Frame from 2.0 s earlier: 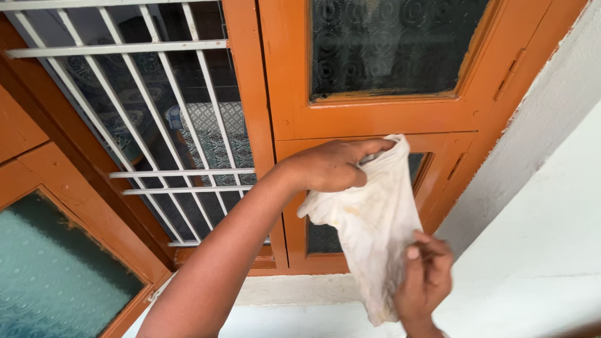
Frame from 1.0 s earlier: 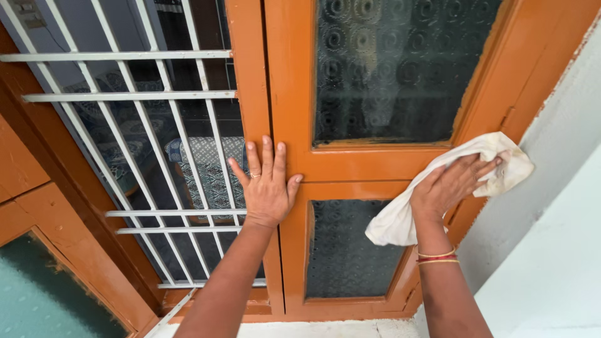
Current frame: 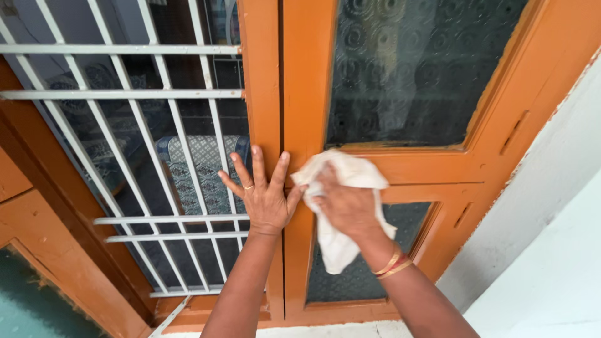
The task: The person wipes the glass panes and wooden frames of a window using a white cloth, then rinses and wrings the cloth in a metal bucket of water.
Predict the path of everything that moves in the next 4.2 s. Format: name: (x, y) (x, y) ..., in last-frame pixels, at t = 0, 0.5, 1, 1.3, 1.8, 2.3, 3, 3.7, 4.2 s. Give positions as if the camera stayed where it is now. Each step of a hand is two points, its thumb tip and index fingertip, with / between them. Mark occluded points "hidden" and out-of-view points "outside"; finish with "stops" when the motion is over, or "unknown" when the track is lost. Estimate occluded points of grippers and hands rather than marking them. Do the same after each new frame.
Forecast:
white cloth: (342, 195) (414, 184) (356, 185) (365, 100) outside outside (465, 20) (417, 152) outside
left hand: (308, 189)/(284, 154) (304, 179)/(281, 151) (294, 177)/(290, 153) (294, 170)/(290, 146) (297, 170)/(294, 145) (293, 172)/(287, 146) stops
right hand: (318, 196)/(327, 167) (407, 159)/(425, 150) (338, 167)/(342, 139) (339, 70)/(352, 20) outside outside outside (399, 113)/(453, 83) outside

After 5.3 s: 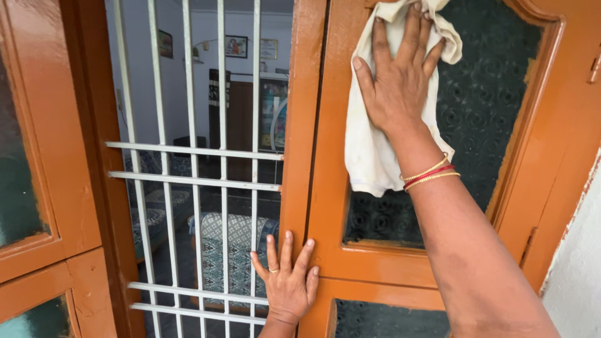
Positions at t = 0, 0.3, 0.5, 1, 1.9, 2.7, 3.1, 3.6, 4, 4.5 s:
white cloth: (393, 99) (390, 136) (377, 211) (401, 300) (491, 175) (370, 159) (434, 220) (496, 230) (499, 300) (347, 301)
left hand: (314, 265)/(310, 241) (315, 268)/(311, 243) (317, 271)/(313, 246) (314, 271)/(305, 247) (319, 271)/(308, 244) (313, 272)/(299, 246) (313, 272)/(300, 245) (312, 275)/(298, 246) (312, 274)/(295, 244) (311, 280)/(305, 252)
right hand: (357, 58)/(382, 17) (345, 102)/(372, 61) (337, 181)/(364, 141) (386, 277)/(393, 254) (456, 133)/(505, 98) (337, 136)/(364, 99) (426, 187)/(429, 182) (502, 185)/(530, 164) (482, 285)/(523, 270) (323, 299)/(331, 277)

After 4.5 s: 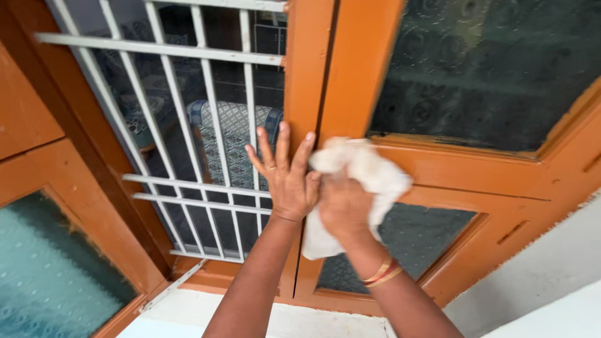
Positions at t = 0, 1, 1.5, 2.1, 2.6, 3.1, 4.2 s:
white cloth: (355, 186) (512, 184) (443, 263) (529, 201) (448, 272) (409, 296) (457, 248)
left hand: (316, 167)/(309, 134) (316, 171)/(305, 142) (353, 204)/(342, 172) (352, 205)/(343, 174) (353, 207)/(343, 179) (354, 206)/(344, 179) (359, 206)/(354, 178)
right hand: (329, 183)/(339, 161) (501, 165)/(554, 150) (436, 244)/(471, 249) (495, 192)/(542, 169) (436, 262)/(473, 258) (417, 281)/(438, 291) (472, 242)/(482, 242)

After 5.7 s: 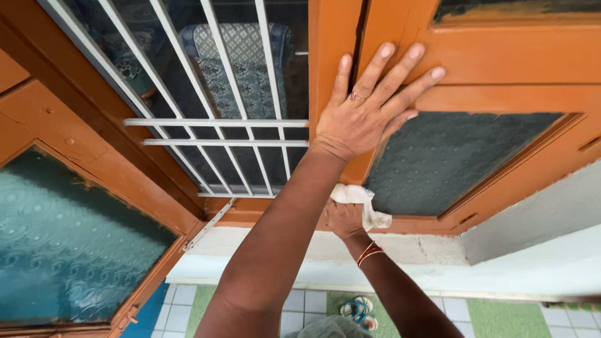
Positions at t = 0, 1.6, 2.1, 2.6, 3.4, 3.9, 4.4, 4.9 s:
white cloth: (357, 202) (368, 66) hidden hidden (346, 238) (334, 223) (342, 233) (415, 239)
left hand: (414, 109)/(432, 78) (310, 51)/outside (266, 63)/outside (380, 109)/(365, 64) (330, 253)/(322, 229) (349, 256)/(326, 233) (348, 277)/(327, 251) (384, 283)/(368, 254)
right hand: (326, 201)/(326, 184) (324, 57)/(343, 6) unknown

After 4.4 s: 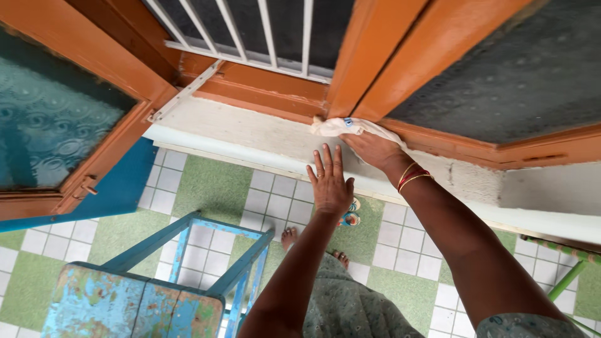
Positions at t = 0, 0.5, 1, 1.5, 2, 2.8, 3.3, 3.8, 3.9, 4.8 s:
white cloth: (357, 129) (447, 154) (437, 204) (466, 147) (406, 128) (558, 102) outside outside outside (460, 141)
left hand: (353, 180)/(335, 147) (393, 194)/(383, 160) (430, 191)/(417, 178) (425, 150)/(444, 134) (371, 147)/(380, 127) (522, 136)/(532, 93) (561, 40)/outside (490, 54)/(495, 10) (539, 59)/(562, 15) (416, 159)/(428, 136)
right hand: (360, 148)/(344, 134) (435, 172)/(427, 159) (459, 195)/(472, 179) (469, 153)/(497, 141) (399, 139)/(407, 124) (575, 108)/(598, 109) outside (558, 6)/outside outside (453, 150)/(475, 141)

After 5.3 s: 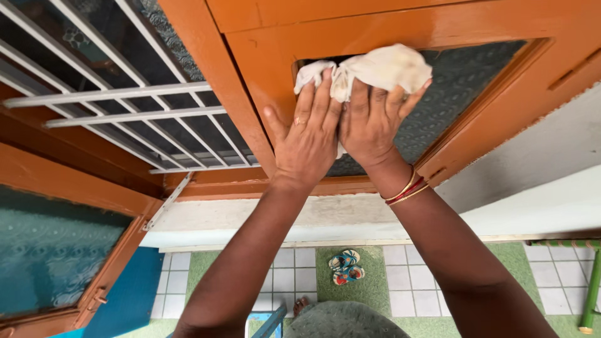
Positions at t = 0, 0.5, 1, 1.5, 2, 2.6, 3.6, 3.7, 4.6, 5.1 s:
white cloth: (364, 75) (347, 168) (366, 182) (431, 191) (327, 194) (251, 109) outside outside hidden hidden
left hand: (333, 119)/(332, 92) (340, 192)/(333, 180) (356, 210)/(354, 186) (403, 209)/(413, 188) (303, 211)/(315, 192) (257, 151)/(241, 119) (356, 9)/outside (404, 53)/outside unknown
right hand: (346, 102)/(359, 71) (347, 182)/(343, 168) (376, 193)/(372, 188) (423, 189)/(432, 183) (321, 189)/(307, 184) (256, 151)/(253, 121) outside outside unknown

